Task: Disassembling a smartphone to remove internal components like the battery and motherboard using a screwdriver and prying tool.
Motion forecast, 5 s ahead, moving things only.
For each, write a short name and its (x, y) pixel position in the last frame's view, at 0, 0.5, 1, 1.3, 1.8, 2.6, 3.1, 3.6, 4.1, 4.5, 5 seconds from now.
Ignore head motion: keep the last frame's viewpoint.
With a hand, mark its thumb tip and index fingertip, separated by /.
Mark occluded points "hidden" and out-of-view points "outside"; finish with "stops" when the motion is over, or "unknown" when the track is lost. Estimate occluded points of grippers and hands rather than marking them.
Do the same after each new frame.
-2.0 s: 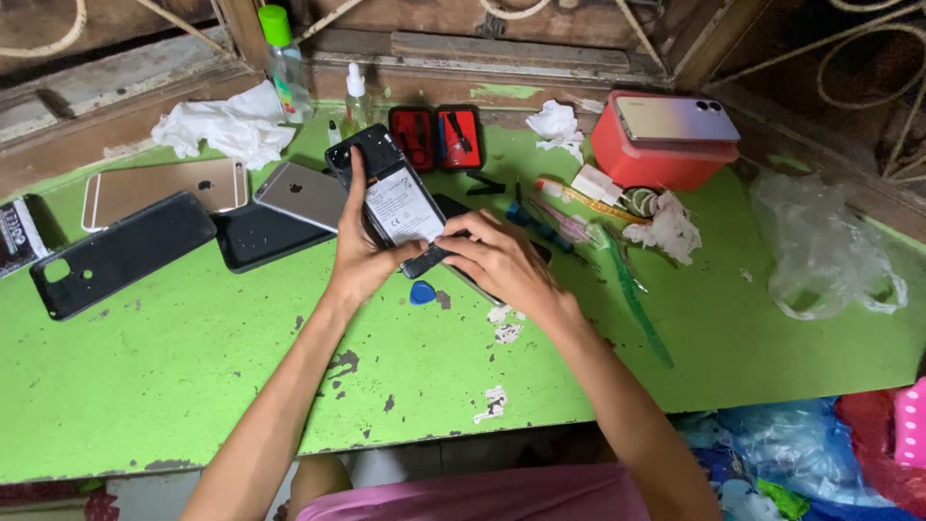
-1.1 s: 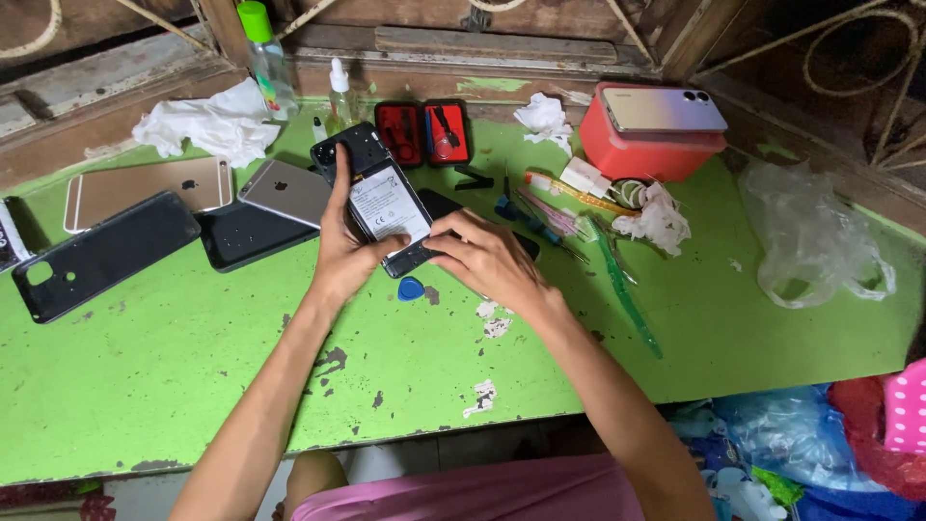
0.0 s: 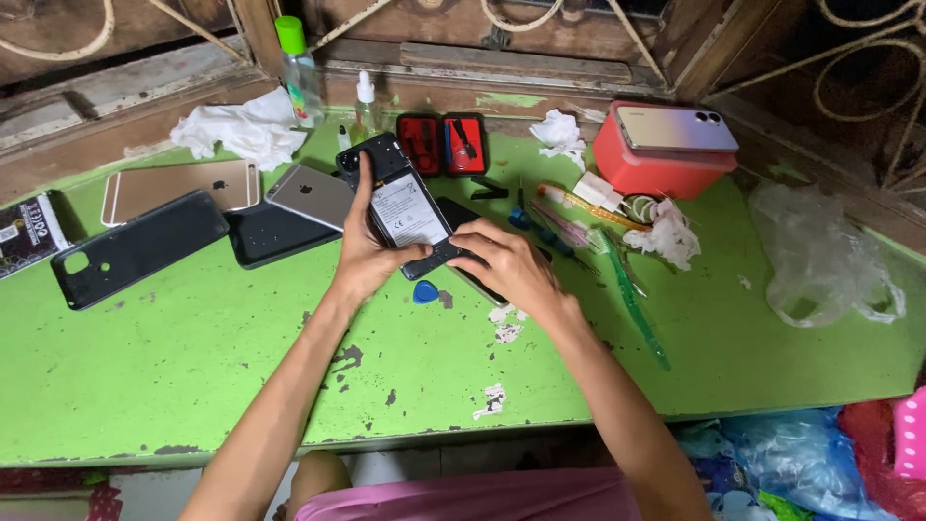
opened black smartphone with exposed battery: (401, 205) (406, 209) (398, 203) (389, 198) (378, 190) (378, 189) (388, 194) stops
small black plastic speaker cover: (430, 260) (435, 264) (438, 261) (448, 259) (468, 240) (438, 267) (431, 270) (431, 270) (422, 268) stops
left hand: (426, 252)/(358, 149) (423, 258)/(367, 151) (421, 250)/(358, 151) (419, 243)/(343, 146) (415, 234)/(330, 143) (414, 234)/(331, 146) (421, 239)/(343, 143) stops
right hand: (453, 264)/(454, 248) (456, 267)/(449, 248) (457, 266)/(456, 250) (465, 268)/(464, 249) (483, 253)/(482, 232) (441, 281)/(448, 265) (428, 285)/(436, 270) (429, 285)/(434, 270) (460, 257)/(455, 255) (466, 246)/(460, 243) (465, 243)/(459, 239)

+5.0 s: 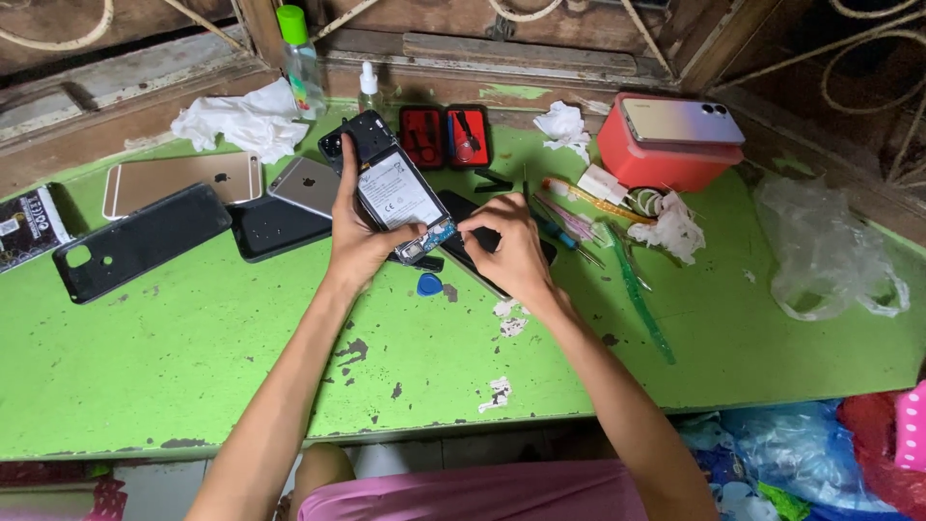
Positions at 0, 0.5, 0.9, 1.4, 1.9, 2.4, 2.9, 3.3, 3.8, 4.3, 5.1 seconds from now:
opened black smartphone with exposed battery: (389, 187) (390, 186) (393, 186) (400, 198) (412, 210) (420, 215) (416, 216) (417, 218) (414, 220) (408, 219) (404, 217)
left hand: (425, 230)/(341, 129) (423, 230)/(342, 132) (424, 232)/(347, 133) (425, 227)/(366, 141) (428, 232)/(364, 143) (434, 242)/(377, 168) (434, 240)/(383, 158) (433, 238)/(387, 158) (421, 222)/(384, 154) (407, 199)/(382, 154) (402, 194)/(376, 152)
right hand: (469, 237)/(463, 233) (469, 237)/(463, 233) (470, 237)/(464, 234) (472, 223)/(466, 221) (418, 171)/(417, 123) (415, 187)/(410, 136) (414, 179)/(405, 141) (417, 179)/(406, 144) (427, 186)/(427, 136) (422, 178)/(406, 131) (419, 182)/(402, 159)

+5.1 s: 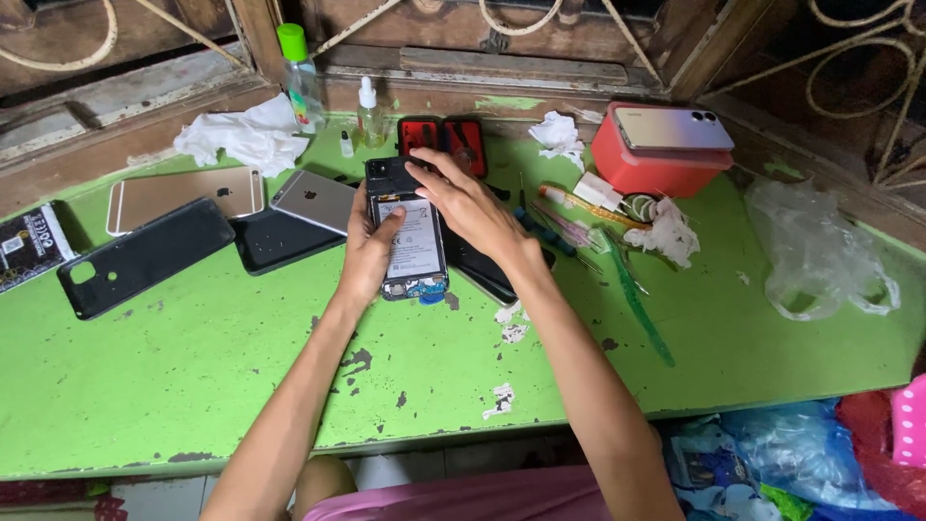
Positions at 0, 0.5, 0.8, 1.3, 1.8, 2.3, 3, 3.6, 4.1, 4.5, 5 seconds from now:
left hand: (404, 206)/(378, 166) (394, 202)/(388, 166) (391, 202)/(382, 168) (392, 203)/(381, 171) (388, 201)/(388, 183) (391, 200)/(392, 190) (393, 205)/(391, 191) (396, 207)/(394, 194) (391, 206)/(389, 188) stops
right hand: (421, 194)/(403, 172) (418, 201)/(416, 159) (416, 199)/(408, 164) (411, 198)/(405, 165) (410, 197)/(406, 155) (411, 203)/(407, 156) (408, 199)/(406, 159) (412, 201)/(408, 155) (409, 202)/(436, 123) (411, 204)/(420, 146) (414, 204)/(433, 124)

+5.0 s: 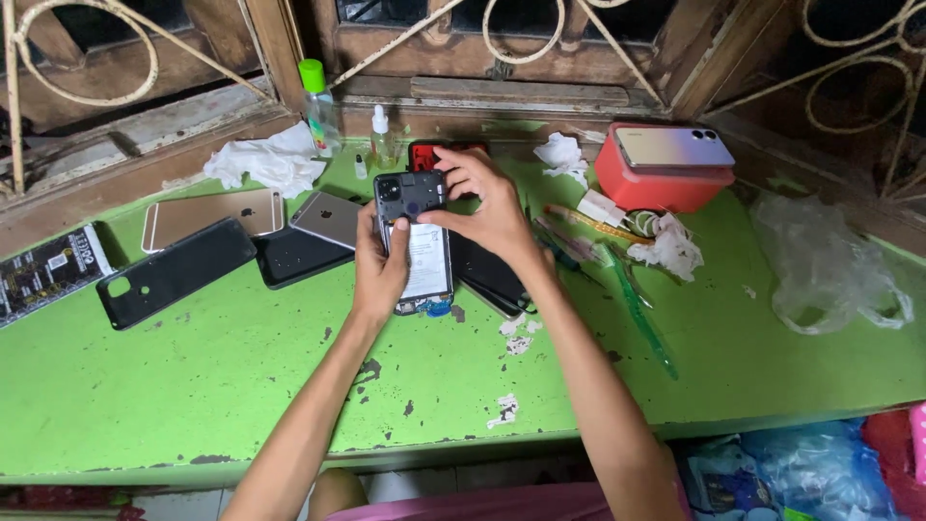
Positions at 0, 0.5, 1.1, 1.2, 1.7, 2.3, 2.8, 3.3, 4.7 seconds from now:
opened black smartphone with exposed battery: (415, 243) (414, 243) (419, 245) (421, 246) (436, 244) (428, 253) (428, 255) (422, 250) (421, 251)
blue-handled precision screwdriver: (563, 258) (548, 244) (529, 177) (496, 181) (479, 185) (487, 169) (543, 197) (513, 217) (497, 225)
left hand: (403, 224)/(396, 201) (401, 225)/(395, 206) (404, 228)/(399, 205) (405, 228)/(399, 206) (412, 220)/(418, 208) (435, 231)/(427, 224) (444, 238)/(436, 232) (439, 235)/(430, 229) (437, 232)/(428, 231)
right hand: (422, 221)/(438, 147) (561, 253)/(556, 237) (520, 205)/(517, 190) (475, 225)/(480, 200) (450, 204)/(454, 196) (494, 188)/(482, 171) (540, 201)/(556, 187) (501, 218)/(528, 201) (491, 225)/(512, 211)

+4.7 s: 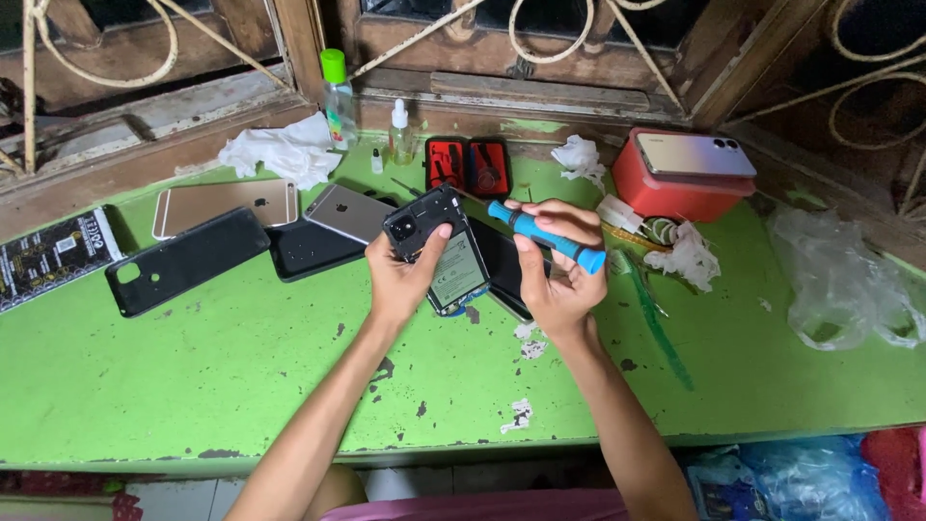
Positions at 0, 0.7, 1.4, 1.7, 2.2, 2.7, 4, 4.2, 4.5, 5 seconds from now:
blue-handled precision screwdriver: (531, 229) (516, 249) (540, 219) (537, 227) (534, 232) (529, 237) (517, 250) (526, 242) (532, 237) (521, 239)
right hand: (517, 228)/(542, 215) (498, 243)/(508, 241) (546, 222)/(564, 213) (544, 237)/(598, 227) (535, 244)/(582, 244) (533, 248)/(577, 249) (518, 261)/(556, 260) (529, 254)/(597, 252) (511, 279)/(573, 252) (538, 257)/(615, 224)

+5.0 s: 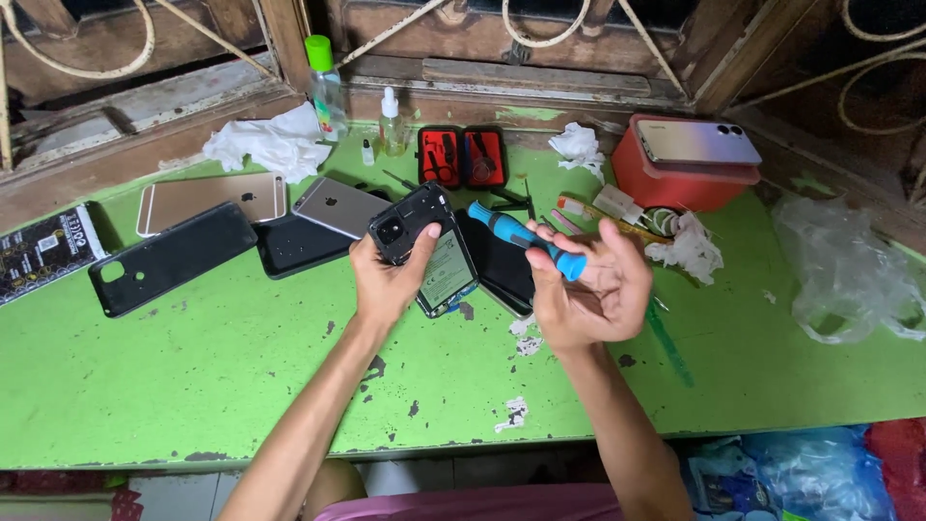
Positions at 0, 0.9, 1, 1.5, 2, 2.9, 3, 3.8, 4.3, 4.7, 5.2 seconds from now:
blue-handled precision screwdriver: (514, 233) (509, 232) (508, 233) (506, 216) (510, 212) (499, 210) (488, 215) (502, 217) (496, 213) (510, 211) (499, 220)
right hand: (532, 252)/(612, 217) (519, 249)/(530, 251) (514, 250)/(552, 223) (530, 237)/(537, 217) (544, 232)/(607, 191) (508, 235)/(546, 214) (499, 233)/(530, 229) (520, 231)/(554, 222) (506, 240)/(541, 221) (544, 233)/(590, 201) (514, 235)/(546, 235)

